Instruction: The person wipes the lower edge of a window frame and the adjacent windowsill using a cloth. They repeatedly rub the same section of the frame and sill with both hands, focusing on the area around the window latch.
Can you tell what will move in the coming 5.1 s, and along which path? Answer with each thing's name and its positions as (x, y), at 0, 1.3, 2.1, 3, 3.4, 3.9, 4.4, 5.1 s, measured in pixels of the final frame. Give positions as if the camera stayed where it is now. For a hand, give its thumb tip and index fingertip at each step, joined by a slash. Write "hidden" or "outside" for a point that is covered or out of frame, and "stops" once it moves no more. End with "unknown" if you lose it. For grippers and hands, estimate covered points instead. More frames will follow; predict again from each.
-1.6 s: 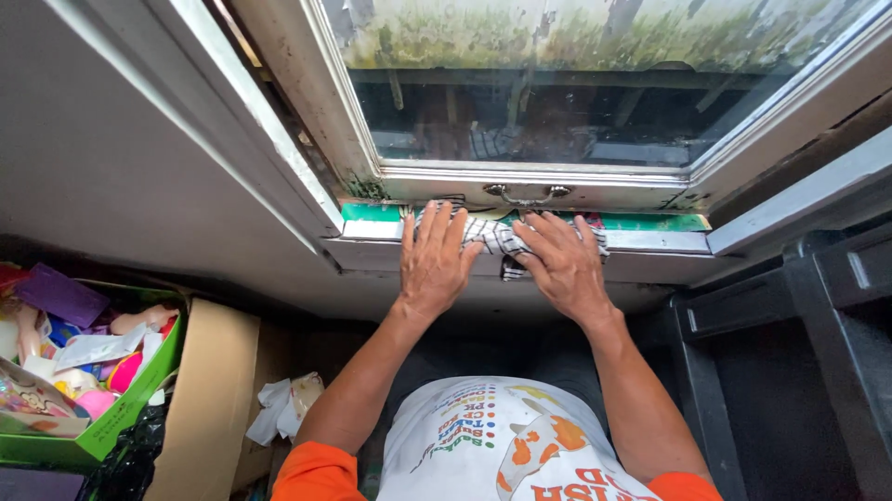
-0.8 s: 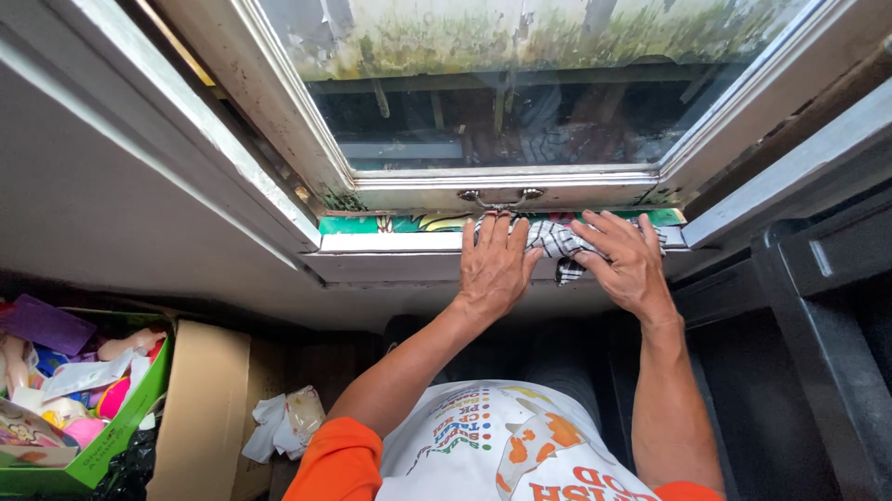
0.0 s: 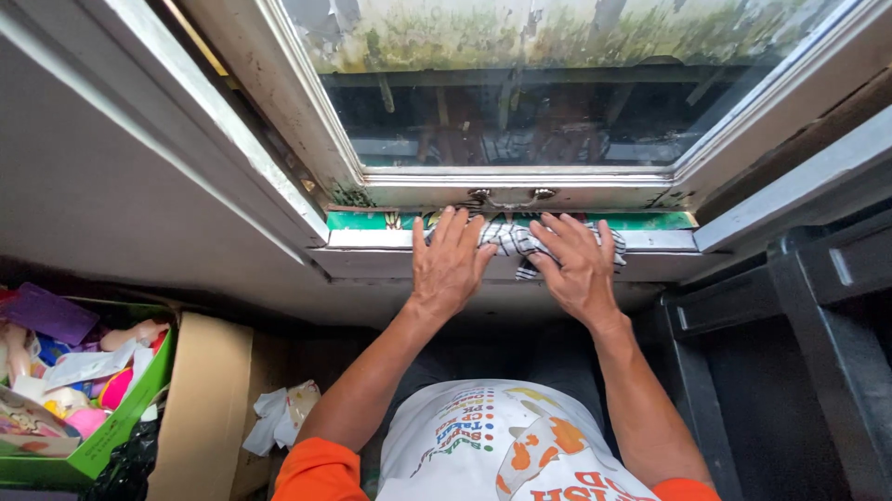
black-and-white checked cloth: (516, 241) (470, 238) (538, 238) (470, 237) (473, 237) (525, 239) (513, 238) (456, 237)
left hand: (496, 249)/(480, 218) (445, 248)/(427, 219) (518, 248)/(500, 217) (446, 244)/(430, 216) (450, 244)/(433, 217) (505, 249)/(486, 216) (491, 245)/(473, 214) (429, 242)/(417, 215)
right hand: (532, 256)/(530, 227) (483, 257)/(480, 229) (554, 254)/(550, 225) (479, 253)/(481, 224) (485, 257)/(485, 227) (541, 256)/(538, 226) (528, 254)/(526, 226) (463, 257)/(467, 225)

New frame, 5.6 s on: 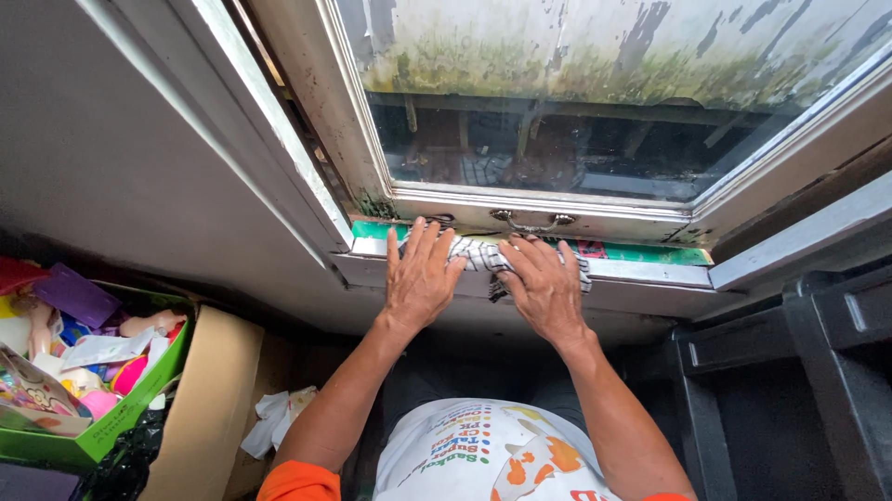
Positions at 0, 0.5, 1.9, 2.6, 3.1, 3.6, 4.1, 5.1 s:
black-and-white checked cloth: (486, 256) (540, 259) (467, 250) (549, 258) (534, 257) (467, 251) (461, 248) (548, 258)
left hand: (465, 261)/(451, 232) (521, 267)/(505, 235) (443, 254)/(431, 225) (528, 265)/(512, 232) (510, 260)/(497, 230) (442, 254)/(433, 225) (437, 255)/(428, 226) (526, 260)/(512, 231)
right hand: (498, 275)/(500, 246) (558, 280)/(557, 249) (478, 271)/(479, 242) (565, 278)/(564, 249) (546, 278)/(549, 248) (476, 270)/(481, 241) (474, 270)/(475, 240) (562, 278)/(563, 246)

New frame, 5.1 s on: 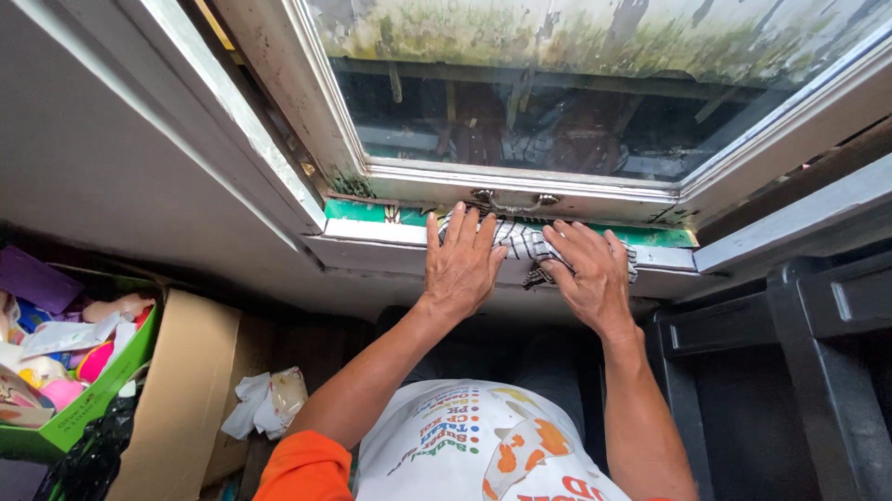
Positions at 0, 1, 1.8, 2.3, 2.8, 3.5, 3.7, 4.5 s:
black-and-white checked cloth: (530, 244) (466, 238) (463, 239) (516, 243) (511, 243) (433, 234) (425, 234) (503, 240)
left hand: (507, 246)/(493, 216) (439, 243)/(428, 211) (437, 242)/(425, 213) (492, 250)/(478, 218) (490, 248)/(476, 216) (409, 238)/(396, 210) (401, 236)/(389, 209) (479, 247)/(463, 216)
right hand: (544, 265)/(545, 231) (476, 258)/(480, 227) (477, 260)/(477, 229) (532, 264)/(531, 232) (527, 261)/(529, 232) (445, 252)/(450, 223) (436, 251)/(441, 220) (518, 259)/(516, 230)

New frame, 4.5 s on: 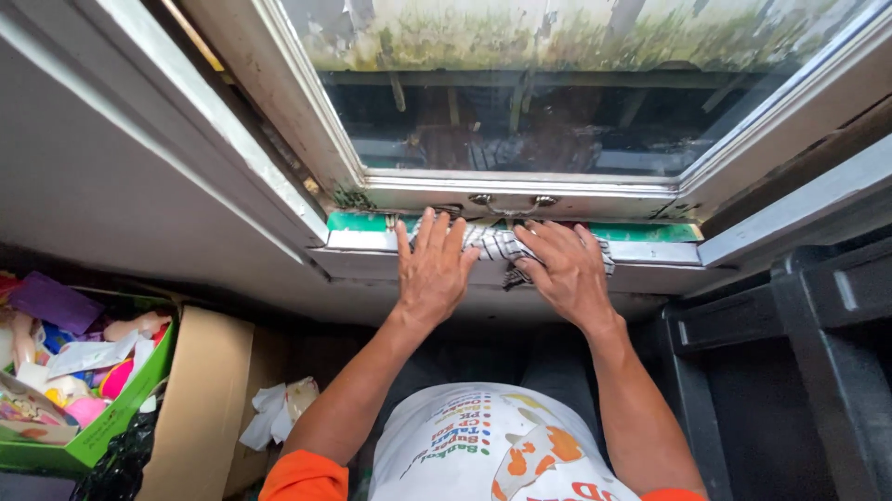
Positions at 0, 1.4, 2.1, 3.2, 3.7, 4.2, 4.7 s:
black-and-white checked cloth: (503, 242) (454, 242) (473, 242) (500, 241) (448, 238) (446, 240) (494, 240)
left hand: (479, 250)/(462, 220) (427, 248)/(416, 222) (447, 247)/(435, 221) (477, 246)/(464, 220) (419, 240)/(409, 218) (419, 239)/(408, 218) (469, 244)/(454, 220)
right hand: (520, 261)/(516, 231) (466, 259)/(469, 229) (490, 258)/(487, 231) (518, 251)/(516, 230) (460, 250)/(462, 226) (458, 254)/(460, 227) (513, 254)/(510, 230)

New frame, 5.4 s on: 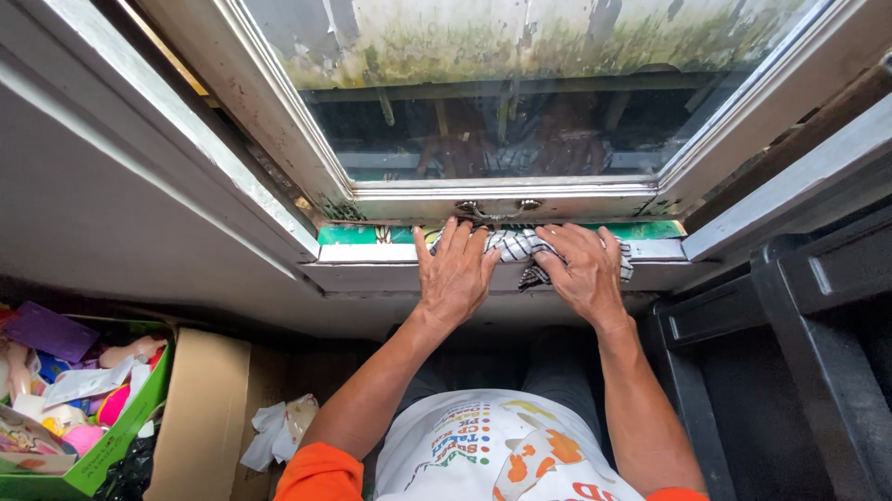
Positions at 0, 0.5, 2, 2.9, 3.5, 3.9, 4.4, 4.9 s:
black-and-white checked cloth: (521, 246) (474, 246) (517, 246) (511, 246) (443, 247) (426, 247) (447, 250) (526, 248)
left hand: (499, 252)/(485, 229) (448, 250)/(435, 229) (494, 255)/(477, 228) (487, 255)/(472, 228) (419, 252)/(407, 229) (401, 251)/(389, 230) (422, 256)/(409, 232) (503, 258)/(485, 230)
right hand: (540, 256)/(536, 233) (489, 256)/(491, 236) (533, 257)/(530, 231) (527, 256)/(524, 233) (458, 260)/(459, 236) (439, 261)/(441, 235) (466, 264)/(463, 238) (547, 263)/(542, 235)

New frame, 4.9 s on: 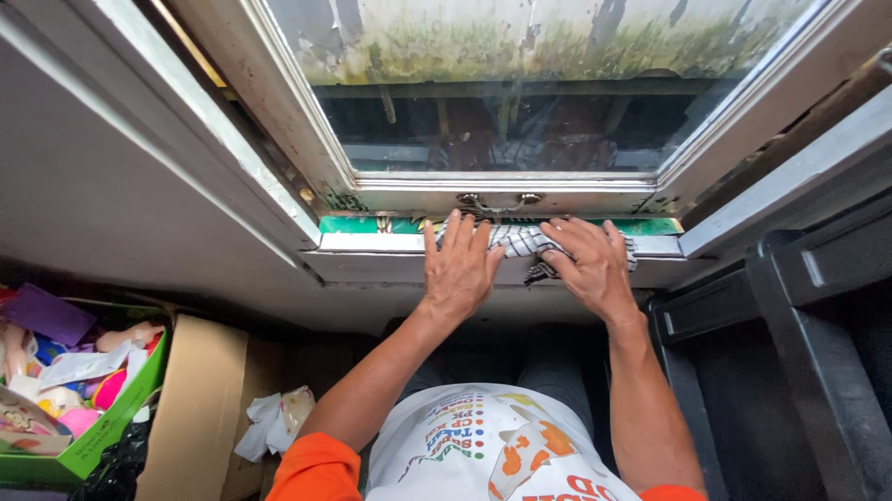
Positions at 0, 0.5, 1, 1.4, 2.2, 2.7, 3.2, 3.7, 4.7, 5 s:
black-and-white checked cloth: (527, 241) (539, 241) (477, 241) (431, 240) (442, 240) (485, 241) (480, 238) (475, 189) (485, 189) (455, 188)
left hand: (504, 250)/(487, 222) (516, 249)/(501, 224) (456, 249)/(443, 222) (407, 245)/(397, 220) (417, 248)/(405, 224) (463, 248)/(451, 224) (457, 243)/(453, 225) (454, 200)/(449, 175) (459, 200)/(459, 185) (432, 198)/(429, 184)
right hand: (547, 256)/(542, 228) (556, 253)/(554, 226) (497, 254)/(496, 231) (446, 254)/(448, 229) (461, 257)/(459, 229) (505, 256)/(501, 230) (493, 255)/(487, 230) (491, 196)/(497, 169) (507, 192)/(502, 183) (477, 197)/(472, 184)

